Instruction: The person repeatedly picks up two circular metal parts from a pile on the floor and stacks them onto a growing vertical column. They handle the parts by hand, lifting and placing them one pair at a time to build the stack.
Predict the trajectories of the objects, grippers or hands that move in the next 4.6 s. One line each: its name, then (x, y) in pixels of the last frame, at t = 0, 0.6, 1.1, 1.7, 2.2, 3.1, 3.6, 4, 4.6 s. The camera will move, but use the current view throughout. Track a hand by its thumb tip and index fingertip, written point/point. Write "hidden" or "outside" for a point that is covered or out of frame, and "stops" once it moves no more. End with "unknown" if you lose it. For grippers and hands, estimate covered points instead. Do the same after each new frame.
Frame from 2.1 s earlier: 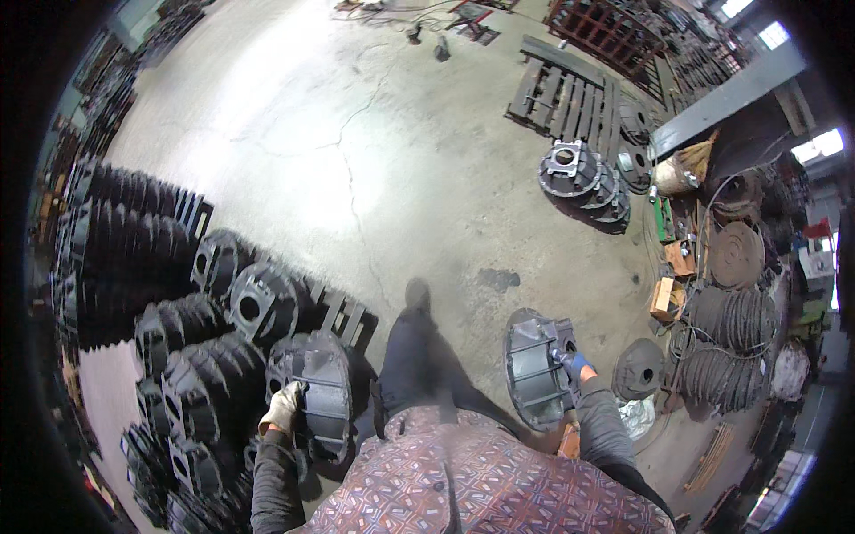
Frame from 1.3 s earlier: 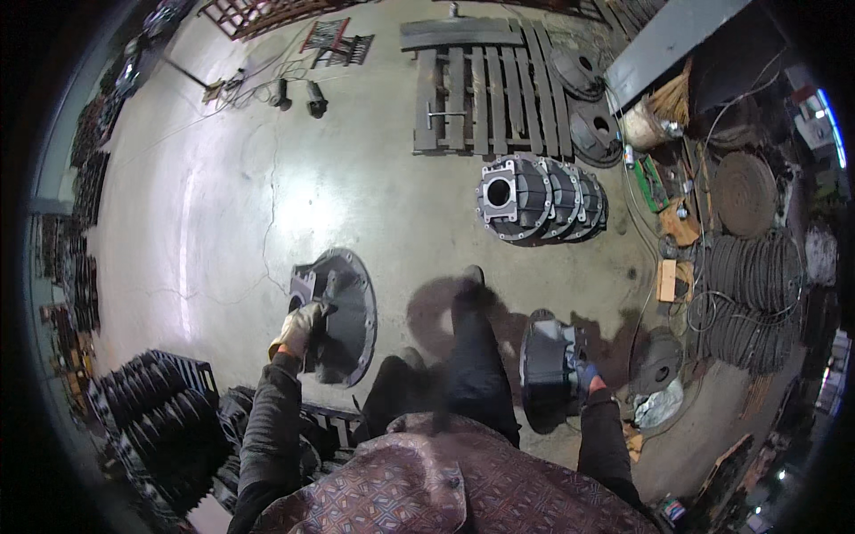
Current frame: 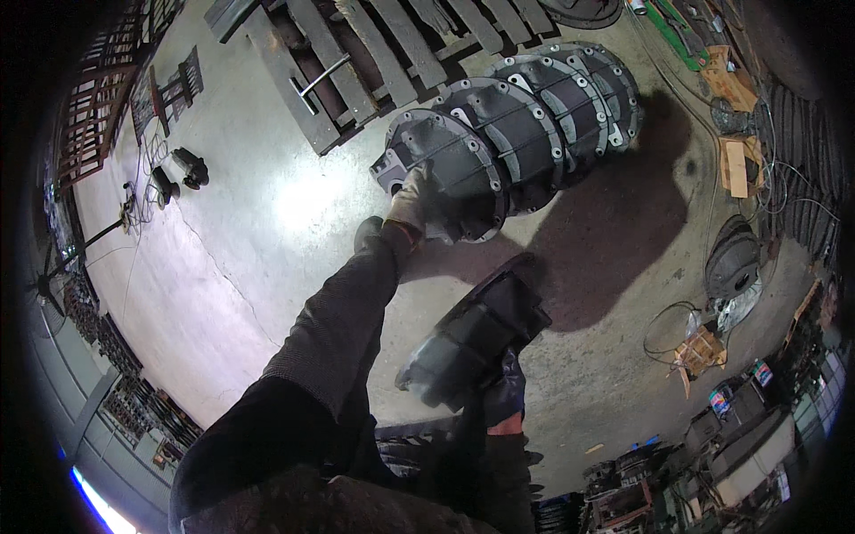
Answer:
gray round metal housing: (474, 334) (448, 325) (396, 276) (381, 226) (395, 205) (390, 212) stops
left hand: (431, 201)/(427, 178) (322, 237)/(329, 211) (198, 409)/(193, 397) (135, 269)/(138, 274) (140, 263)/(143, 265) (207, 216)/(230, 204) (324, 420)/(359, 395) (419, 486)/(426, 470) (512, 425)/(517, 421)
right hand: (511, 355)/(501, 337) (477, 342)/(471, 323) (426, 293)/(413, 266) (399, 251)/(401, 229) (408, 229)/(412, 210) (298, 423)/(297, 413) (256, 407)/(257, 399) (313, 446)/(315, 436) (366, 468)/(369, 462)

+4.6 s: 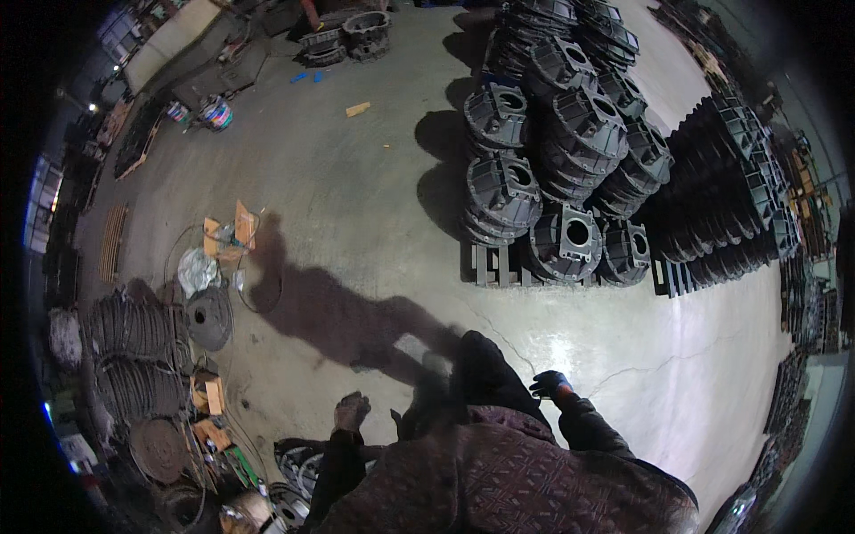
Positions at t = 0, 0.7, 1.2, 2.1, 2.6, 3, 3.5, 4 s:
gray round metal housing: (497, 116) (497, 116) (497, 116) (501, 115) (503, 107) (485, 111) (517, 239) (540, 436)
gray round metal housing: (504, 192) (504, 192) (507, 195) (511, 189) (419, 243) (333, 282) (327, 336) (325, 371)
left hand: (368, 405)/(366, 401) (373, 194)/(370, 192) (487, 108)/(502, 99) (487, 116)/(496, 111) (491, 111)/(494, 107) (488, 103)/(488, 108) (526, 227)/(523, 238) (551, 419)/(543, 427)
right hand: (540, 374)/(533, 375) (510, 217)/(509, 220) (496, 195)/(495, 201) (495, 189)/(495, 199) (401, 235)/(396, 257) (334, 290)/(320, 296) (325, 352)/(316, 346) (311, 383)/(312, 380)

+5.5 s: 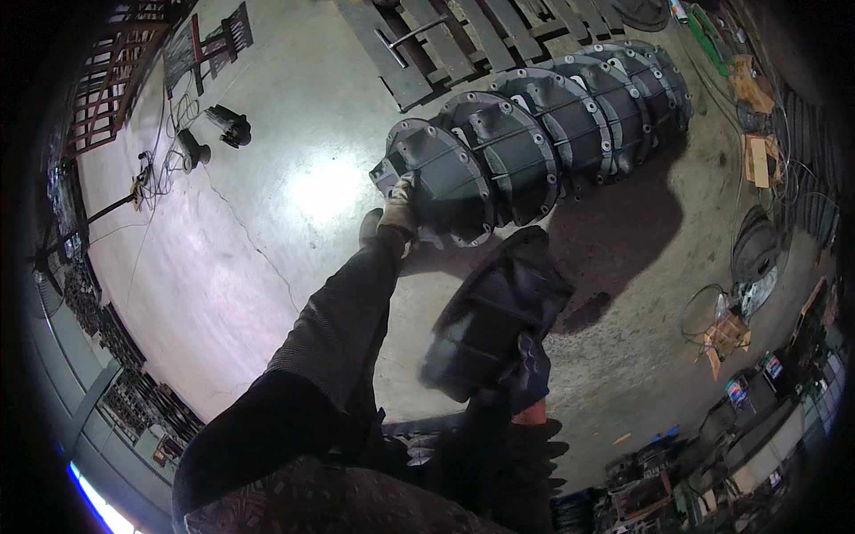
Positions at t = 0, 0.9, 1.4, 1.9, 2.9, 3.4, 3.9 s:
gray round metal housing: (497, 315) (433, 305) (390, 277) (381, 227) (396, 211) stops
left hand: (421, 191)/(422, 176) (229, 274)/(233, 274) (184, 344)/(189, 344) (150, 261)/(153, 266) (183, 206)/(194, 198) (207, 287)/(221, 267) (302, 346)/(304, 329)
right hand: (525, 340)/(515, 329) (474, 337)/(454, 308) (409, 300)/(404, 272) (394, 246)/(398, 227) (318, 393)/(327, 382) (301, 424)/(302, 414) (311, 435)/(313, 427)

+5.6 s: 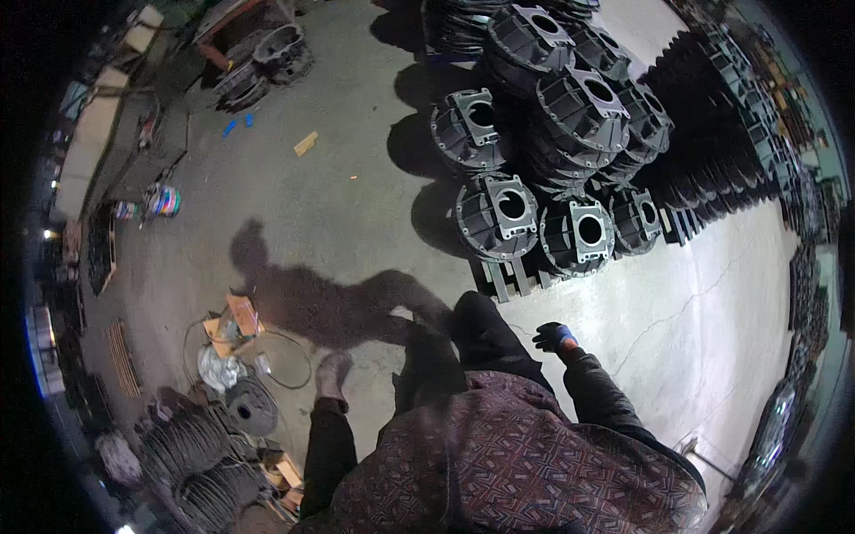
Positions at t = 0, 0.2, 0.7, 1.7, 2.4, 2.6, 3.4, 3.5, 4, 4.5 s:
gray round metal housing: (469, 129) (469, 129) (469, 129) (473, 130) (475, 136) (475, 129) (521, 236) (531, 254) (601, 379) (593, 468)
gray round metal housing: (497, 216) (497, 216) (497, 216) (499, 214) (466, 272) (414, 309) (382, 400) (395, 412) (439, 464) (461, 477)
left hand: (354, 366)/(352, 366) (321, 286)/(321, 280) (413, 155)/(420, 138) (461, 136)/(463, 129) (458, 136)/(462, 134) (468, 122)/(463, 122) (524, 225)/(523, 230) (537, 242)/(534, 252) (601, 367)/(601, 373) (603, 455)/(599, 463)
right hand: (544, 326)/(536, 326) (518, 319)/(516, 321) (488, 222)/(490, 227) (482, 209)/(484, 216) (445, 267)/(447, 286) (402, 307)/(393, 323) (384, 415)/(376, 411) (397, 426)/(389, 422) (436, 475)/(423, 465) (451, 485)/(445, 479)

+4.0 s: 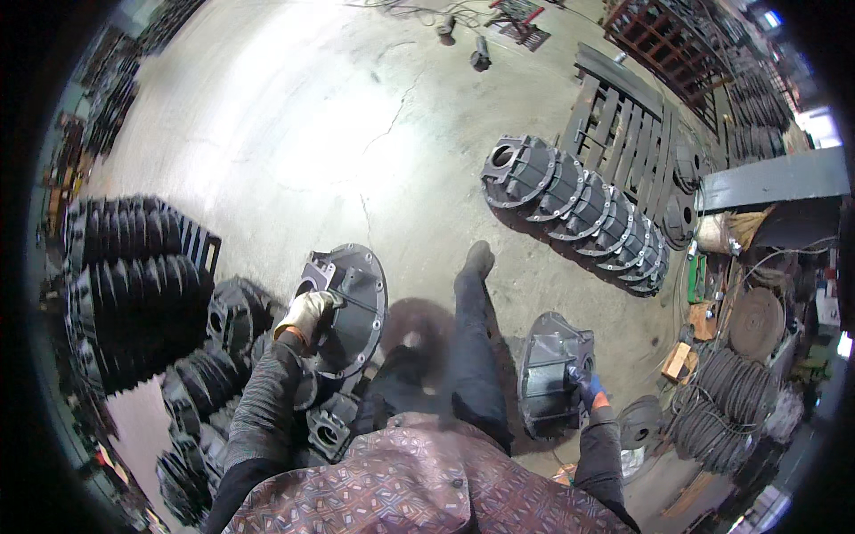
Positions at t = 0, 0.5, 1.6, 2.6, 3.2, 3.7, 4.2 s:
gray round metal housing: (342, 311) (437, 171) (488, 156) (494, 163) stops
gray round metal housing: (556, 375) (565, 305) (510, 281) (450, 175) (437, 146) (449, 149) (458, 143)
left hand: (334, 331)/(340, 308) (418, 169)/(434, 154) (487, 149)/(484, 151) (280, 49)/(276, 56) outside/(346, 3) (374, 1)/(367, 4) (382, 6)/(376, 10)
right hand: (570, 370)/(568, 377) (582, 306)/(580, 311) (529, 280)/(526, 294) (445, 179)/(448, 181) (433, 146)/(437, 151) (440, 141)/(446, 146) (443, 131)/(446, 132)

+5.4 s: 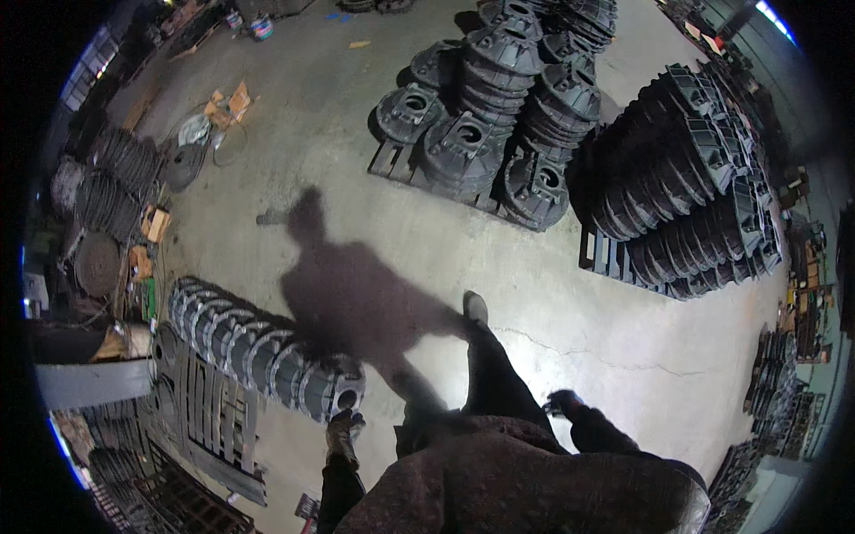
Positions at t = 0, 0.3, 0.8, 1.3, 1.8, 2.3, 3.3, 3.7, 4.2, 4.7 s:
gray round metal housing: (461, 151) (461, 151) (461, 151) (461, 151) (463, 156) (469, 147) (418, 317) (414, 372) (380, 408) (378, 391)
gray round metal housing: (536, 191) (536, 191) (536, 191) (536, 191) (535, 191) (535, 187) (595, 264) (556, 258) (450, 240) (429, 326)
left hand: (344, 413)/(349, 413) (382, 377)/(369, 368) (390, 215)/(385, 215) (457, 123)/(461, 125) (442, 142)/(440, 142) (469, 152)/(467, 152) (409, 344)/(405, 324) (400, 384)/(397, 376) (380, 418)/(373, 415) (378, 406)/(375, 401)
right hand: (552, 395)/(545, 397) (567, 358)/(559, 360) (554, 246)/(549, 247) (527, 202)/(528, 208) (527, 183)/(532, 191) (525, 178)/(523, 183) (581, 233)/(577, 237) (540, 232)/(538, 238) (463, 207)/(457, 215) (435, 303)/(428, 311)

